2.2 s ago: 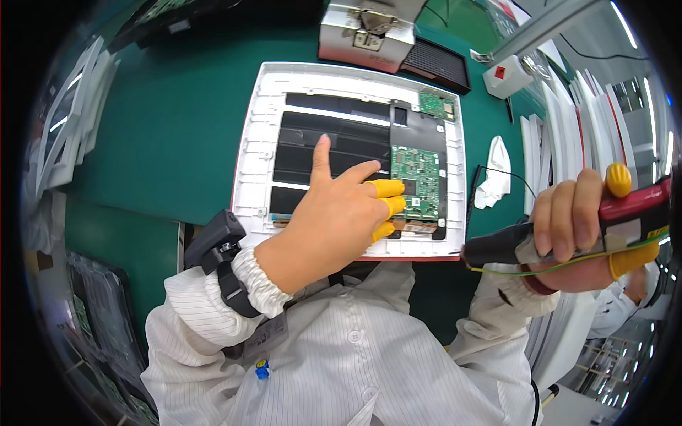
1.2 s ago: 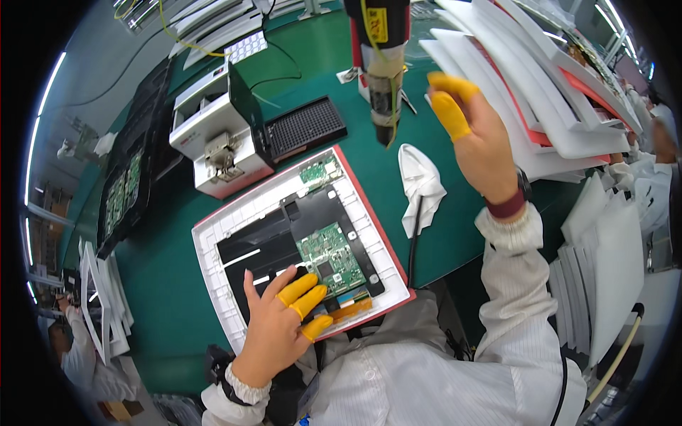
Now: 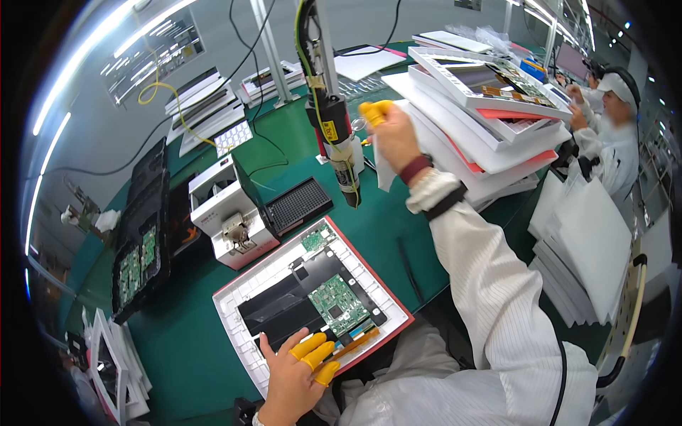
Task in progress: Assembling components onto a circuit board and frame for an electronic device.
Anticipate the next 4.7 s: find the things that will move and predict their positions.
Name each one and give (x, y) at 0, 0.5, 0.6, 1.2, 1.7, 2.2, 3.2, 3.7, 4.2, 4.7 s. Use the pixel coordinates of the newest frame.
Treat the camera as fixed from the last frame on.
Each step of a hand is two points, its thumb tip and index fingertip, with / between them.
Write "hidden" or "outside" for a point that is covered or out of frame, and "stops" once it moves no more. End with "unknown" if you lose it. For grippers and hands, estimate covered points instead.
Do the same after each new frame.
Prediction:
white wiping cloth: (383, 160) (399, 190) (402, 197) (427, 249) (367, 326) (370, 325) (377, 322) (374, 322) (391, 312) (387, 315)
left hand: (336, 367)/(329, 348) (316, 378)/(312, 362) (318, 380)/(314, 364) (355, 369)/(333, 338) (356, 357)/(343, 334) (352, 351)/(350, 333) (365, 339)/(355, 320) (366, 339)/(354, 317) (374, 336)/(364, 314) (377, 332)/(367, 317)
right hand: (364, 114)/(364, 113) (346, 134)/(345, 133) (347, 135)/(346, 134) (406, 237)/(393, 227) (392, 330)/(384, 329) (379, 337)/(372, 336) (396, 323)/(389, 325) (387, 331)/(380, 331) (414, 317)/(403, 318) (402, 324)/(399, 321)

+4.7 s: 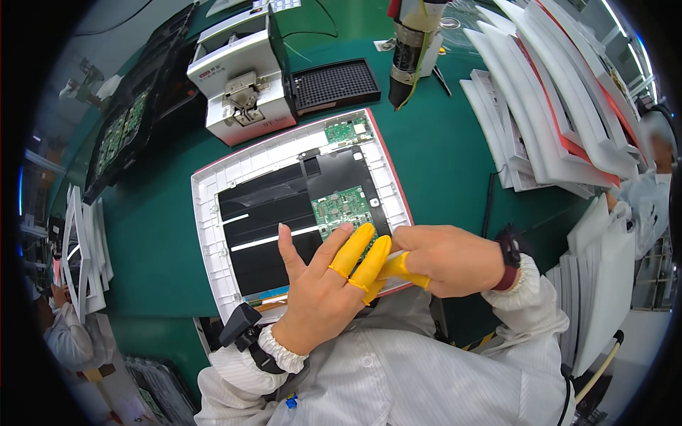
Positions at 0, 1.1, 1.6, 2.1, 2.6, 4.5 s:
white wiping cloth: (394, 257) (448, 144) stops
left hand: (378, 277)/(374, 254) (341, 293)/(338, 262) (350, 266)/(353, 253) (341, 255)/(341, 246) (335, 264)/(333, 255) (338, 292)/(331, 279)
right hand: (411, 277)/(409, 272) (414, 257)/(402, 240) (402, 253)/(396, 237) (400, 259)/(398, 243) (404, 253)/(401, 235) (402, 264)/(403, 243)

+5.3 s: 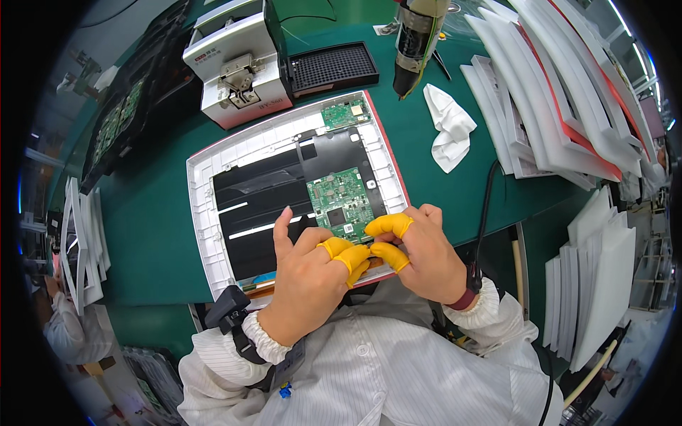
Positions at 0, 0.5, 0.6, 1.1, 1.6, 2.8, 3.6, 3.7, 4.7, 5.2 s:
left hand: (353, 267)/(356, 253) (355, 262)/(354, 253) (355, 263)/(353, 253) (342, 271)/(342, 261) (344, 269)/(343, 259) (341, 268)/(335, 271) (351, 266)/(342, 268) (351, 266)/(343, 268) (346, 271)/(338, 272) (351, 270)/(347, 267)
right hand: (383, 248)/(376, 232) (384, 263)/(386, 247) (384, 262)/(387, 247) (382, 256)/(382, 240) (379, 256)/(381, 238) (390, 257)/(390, 246) (385, 251)/(394, 242) (385, 250)/(394, 241) (384, 282)/(385, 260) (384, 282)/(385, 258)

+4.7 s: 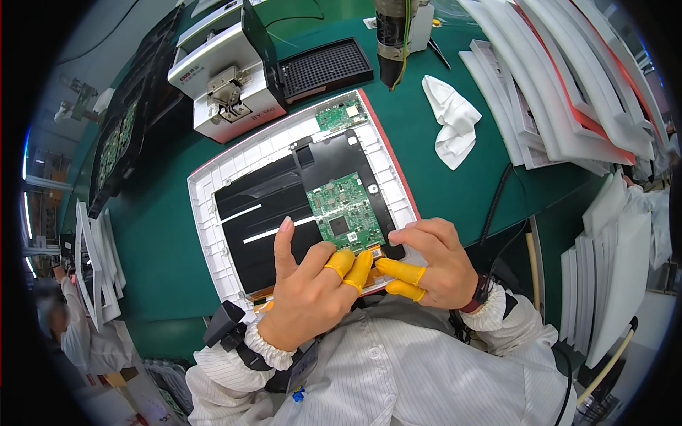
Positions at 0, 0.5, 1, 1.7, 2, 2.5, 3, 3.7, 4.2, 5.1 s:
short flex cable with white label: (375, 253) (375, 252) (375, 251) (375, 251) (375, 251) (375, 251) (370, 255) (361, 257) stops
left hand: (354, 279)/(346, 280) (359, 277)/(354, 274) (356, 278)/(357, 267) (358, 278)/(350, 278) (352, 276)/(351, 272) (356, 275)/(357, 251) (340, 278)/(344, 262) (342, 277)/(345, 266) (352, 276)/(345, 267) (348, 275)/(344, 275)
right hand: (394, 287)/(393, 265) (394, 287)/(393, 263) (394, 282)/(395, 258) (400, 273)/(403, 258) (408, 264)/(410, 251) (407, 261)/(401, 241) (400, 275)/(398, 260) (387, 269)/(388, 261) (388, 269)/(392, 263) (380, 259)/(384, 246)

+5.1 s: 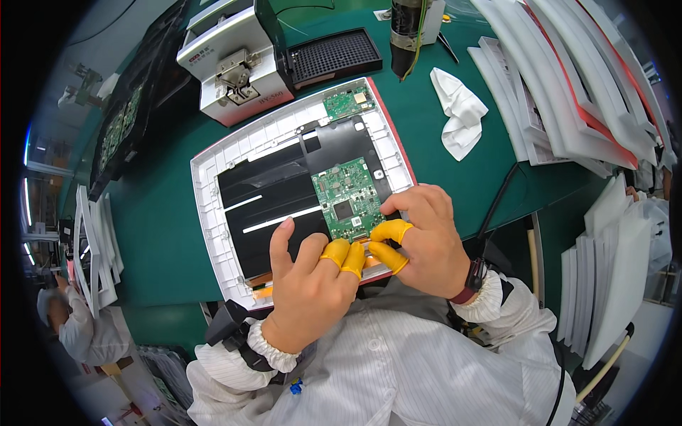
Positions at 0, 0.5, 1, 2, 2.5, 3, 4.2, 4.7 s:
right hand: (383, 247)/(388, 234) (384, 248)/(388, 234) (384, 248)/(390, 236) (386, 248)/(389, 233) (388, 248)/(391, 232) (388, 247)/(386, 232) (389, 267)/(392, 256) (404, 256)/(406, 251)

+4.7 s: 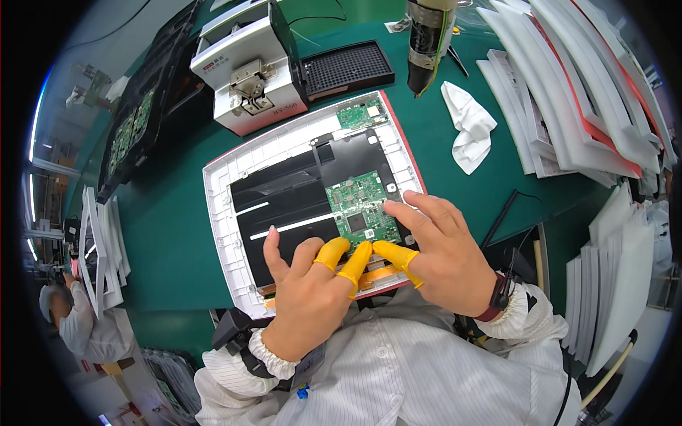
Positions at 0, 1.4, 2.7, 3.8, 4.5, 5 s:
long orange ribbon cable: (376, 275) (362, 261) (358, 264) stops
left hand: (350, 278)/(350, 270) (332, 284)/(340, 266) (346, 277)/(344, 271) (335, 289)/(333, 285) (335, 293)/(331, 288) (340, 293)/(335, 288)
right hand: (413, 266)/(415, 261) (398, 276)/(390, 262) (387, 267)/(389, 264) (384, 264)/(390, 263) (386, 265)/(382, 262) (385, 263)/(390, 265)

